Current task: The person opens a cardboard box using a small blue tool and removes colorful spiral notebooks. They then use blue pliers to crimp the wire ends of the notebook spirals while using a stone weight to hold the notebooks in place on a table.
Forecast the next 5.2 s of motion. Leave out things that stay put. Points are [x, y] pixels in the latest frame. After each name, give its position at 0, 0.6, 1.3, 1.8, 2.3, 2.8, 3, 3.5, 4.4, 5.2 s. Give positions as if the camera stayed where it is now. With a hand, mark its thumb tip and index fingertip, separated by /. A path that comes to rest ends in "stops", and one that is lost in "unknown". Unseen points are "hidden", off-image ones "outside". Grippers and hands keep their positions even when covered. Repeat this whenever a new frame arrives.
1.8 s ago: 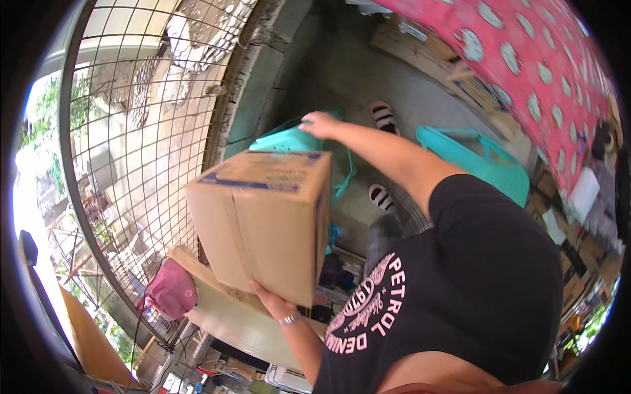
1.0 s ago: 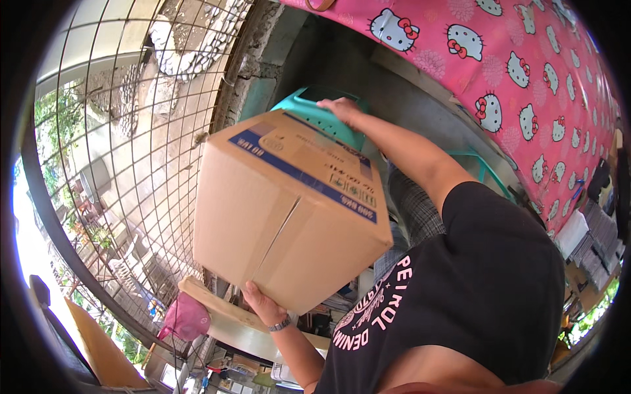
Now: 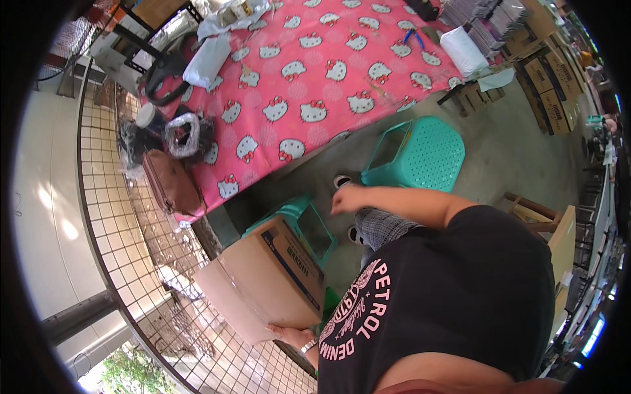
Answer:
cardboard box: [266, 281] [266, 294] [258, 280] [257, 283] [257, 285] [259, 285] [255, 286] [283, 301] [253, 317] [245, 288]
small blue pliers: [413, 37] [415, 53] [205, 235] [209, 256] [210, 257] [224, 241] [206, 275] [263, 361] hidden [335, 92]
left hand: [265, 326]/[268, 320] [274, 340]/[277, 339] [287, 326]/[289, 323] [296, 330]/[295, 325] [296, 330]/[294, 323] [296, 332]/[295, 326] [294, 325]/[292, 321] [296, 321]/[281, 317] [324, 326]/[309, 313] [221, 296]/[201, 304]
right hand: [334, 213]/[338, 210] [405, 38]/[416, 46] [217, 229]/[212, 228] [218, 243]/[213, 241] [219, 241]/[214, 238] [236, 226]/[231, 230] [216, 242]/[209, 250] [280, 326]/[281, 325] [272, 308]/[269, 296] [324, 104]/[322, 90]

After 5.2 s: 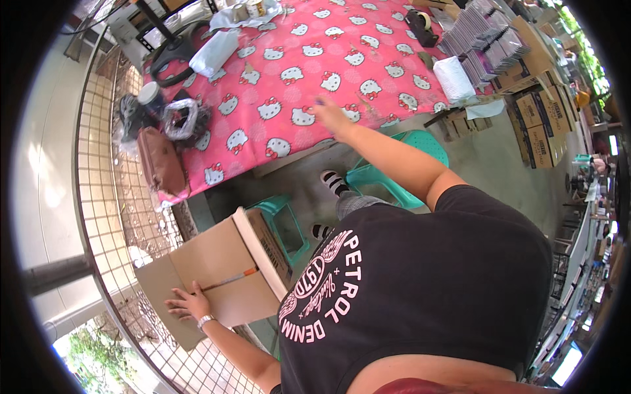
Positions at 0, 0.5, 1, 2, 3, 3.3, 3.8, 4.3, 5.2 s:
cardboard box: [217, 279] [235, 291] [231, 281] [243, 281] [257, 289] [254, 287] [232, 277] stops
small blue pliers: [320, 101] hidden hidden [397, 77] stops
clear plastic sheet bundle: hidden hidden [202, 265] [197, 311] [139, 139] [139, 139] hidden hidden hidden
left hand: [193, 284]/[174, 289] [187, 297]/[190, 289] [240, 266]/[241, 270] [309, 281]/[266, 304] [314, 284]/[274, 305] [315, 280]/[274, 301] [298, 273]/[263, 292] [263, 307]/[248, 328] [281, 319]/[291, 303]
right hand: [310, 111]/[310, 99] [340, 35]/[344, 22] [247, 253]/[229, 260] [196, 294]/[193, 294] [166, 197]/[167, 198] [144, 190]/[143, 188] [220, 232]/[226, 215] [227, 271]/[211, 263] [165, 279]/[158, 264]

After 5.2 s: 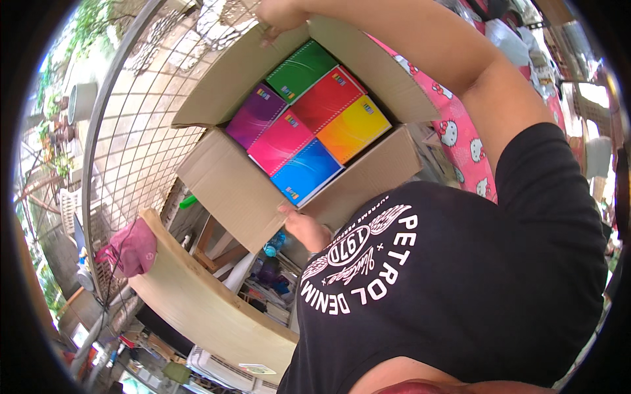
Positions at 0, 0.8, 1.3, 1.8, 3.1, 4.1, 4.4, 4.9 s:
cardboard box: [306, 128] [258, 125] [281, 122] [282, 136] [289, 122] stops
stack of purple notebooks: [255, 115] [255, 115] [255, 115] hidden [295, 78] [282, 96] stops
left hand: [280, 205]/[296, 202] [188, 116]/[194, 121] [303, 176]/[284, 129] [362, 201]/[366, 180] [366, 147]/[356, 115] [299, 114]/[271, 91] [301, 117]/[271, 94] unknown
right hand: [268, 43]/[281, 25] [329, 70]/[343, 78] [375, 123]/[360, 78] [288, 91]/[274, 71] [318, 50]/[309, 66] [270, 84]/[294, 83] [271, 86]/[296, 81] [273, 86]/[299, 79]

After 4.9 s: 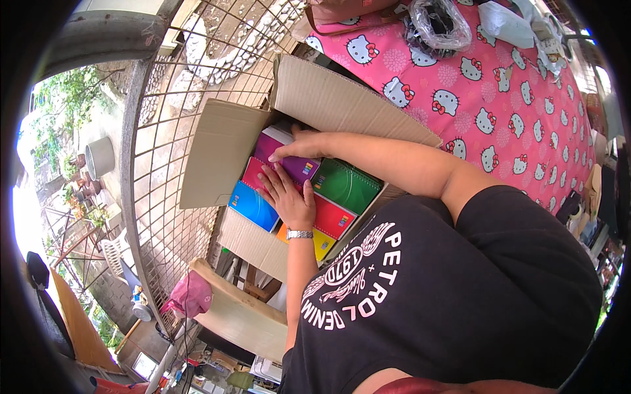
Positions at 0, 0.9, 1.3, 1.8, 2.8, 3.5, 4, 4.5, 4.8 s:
stack of purple notebooks: [287, 155] [292, 141] [323, 174] [461, 209] [525, 203] hidden hidden hidden hidden
stack of purple notebooks: hidden hidden hidden hidden hidden [298, 142] [298, 142] [306, 139] [313, 135]
red notebook cover: [333, 217] [333, 217] [333, 217] [333, 217] [333, 217] [333, 217] [333, 217] [316, 187] [329, 184]
right hand: [274, 162]/[298, 130] [292, 127]/[273, 133] [358, 180]/[337, 178] [487, 225]/[470, 200] [533, 205]/[526, 200] [345, 196]/[333, 184] [332, 179]/[320, 160] [289, 132]/[300, 117] [291, 130]/[301, 121]

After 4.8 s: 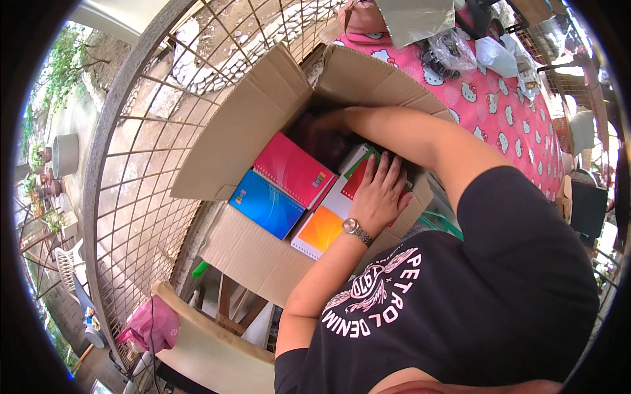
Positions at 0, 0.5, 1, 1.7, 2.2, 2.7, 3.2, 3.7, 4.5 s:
red notebook cover: [360, 179] [361, 174] [351, 178] [353, 177] [355, 178] [369, 184] [387, 198] stops
left hand: [411, 195]/[403, 169] [396, 193]/[392, 165] [388, 193]/[391, 167] [397, 198]/[393, 165] [393, 193]/[396, 166] [408, 192]/[405, 170] [314, 146]/[310, 137] [311, 156]/[304, 153] [305, 154]/[295, 137]
right hand: [299, 130]/[305, 126] [303, 113]/[308, 105] [293, 112]/[295, 108] [287, 118]/[288, 117] [282, 131]/[282, 130] [302, 129]/[302, 131] [299, 131]/[308, 130] [304, 143]/[325, 114] [307, 133]/[334, 84]

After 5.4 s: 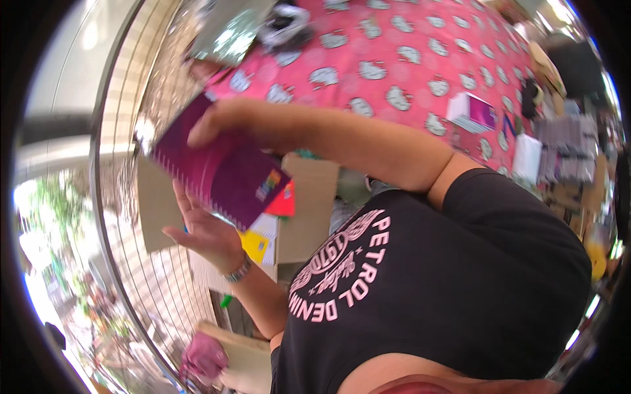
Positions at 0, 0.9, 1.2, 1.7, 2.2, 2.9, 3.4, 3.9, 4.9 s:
stack of purple notebooks: [222, 163] [441, 108] [476, 103] [498, 106] [486, 106] [493, 103] stops
loose purple notebook cover: hidden [500, 110] [489, 141] [493, 139] [499, 137] hidden hidden hidden hidden
red notebook cover: [282, 200] [282, 200] [282, 200] [282, 200] [282, 200] [282, 200] [268, 200] [259, 174] [251, 211]
left hand: [160, 232]/[182, 177] [426, 83]/[438, 84] [473, 79]/[477, 88] [501, 98]/[498, 105] [495, 106]/[485, 116] [222, 233]/[213, 223] [237, 216]/[208, 212] [277, 219]/[261, 205] [252, 222]/[235, 209]
right hand: [198, 137]/[194, 149] [502, 114]/[497, 107] [497, 138]/[502, 143] [524, 118]/[510, 110] [507, 101]/[507, 96] [199, 178]/[199, 173] [276, 203]/[237, 169] [262, 170]/[239, 151] [202, 178]/[202, 172]

